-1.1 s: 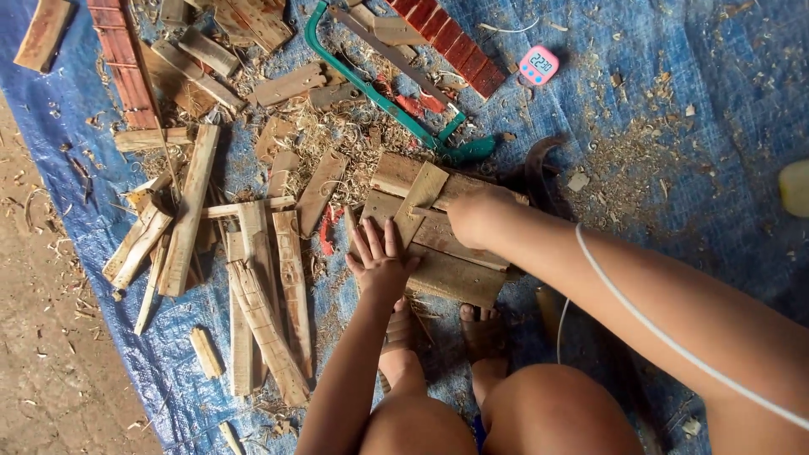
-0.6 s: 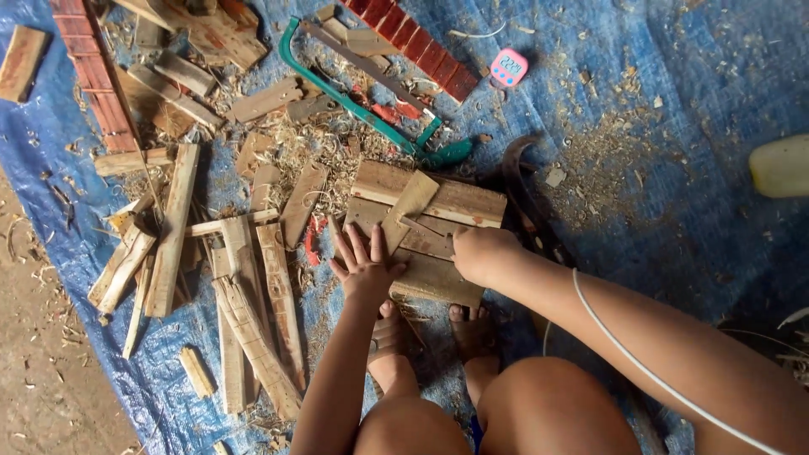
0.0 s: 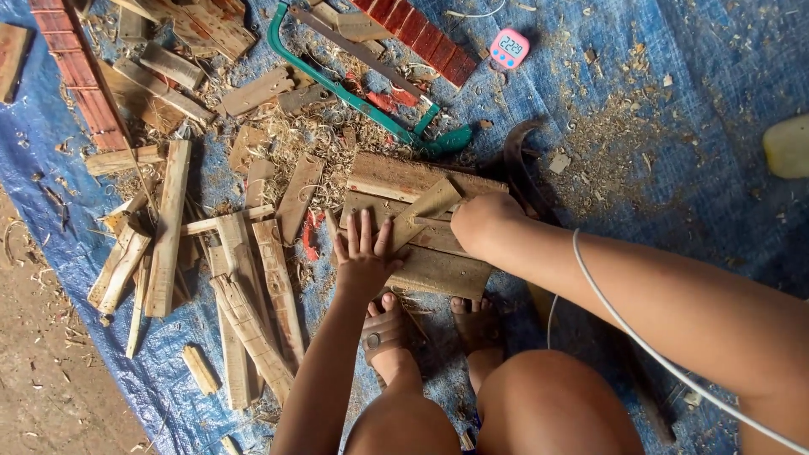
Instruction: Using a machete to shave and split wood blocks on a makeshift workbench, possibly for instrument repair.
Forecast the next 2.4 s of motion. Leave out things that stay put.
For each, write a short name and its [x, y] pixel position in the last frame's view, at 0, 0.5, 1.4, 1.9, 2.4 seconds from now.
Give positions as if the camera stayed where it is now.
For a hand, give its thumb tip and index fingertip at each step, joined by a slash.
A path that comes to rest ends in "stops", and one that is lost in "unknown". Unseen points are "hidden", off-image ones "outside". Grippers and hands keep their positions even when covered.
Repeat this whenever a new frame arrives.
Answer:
right hand: [475, 231]/[490, 233] [472, 239]/[500, 245] [461, 256]/[481, 254] [478, 233]/[483, 227] [473, 246]/[478, 239]

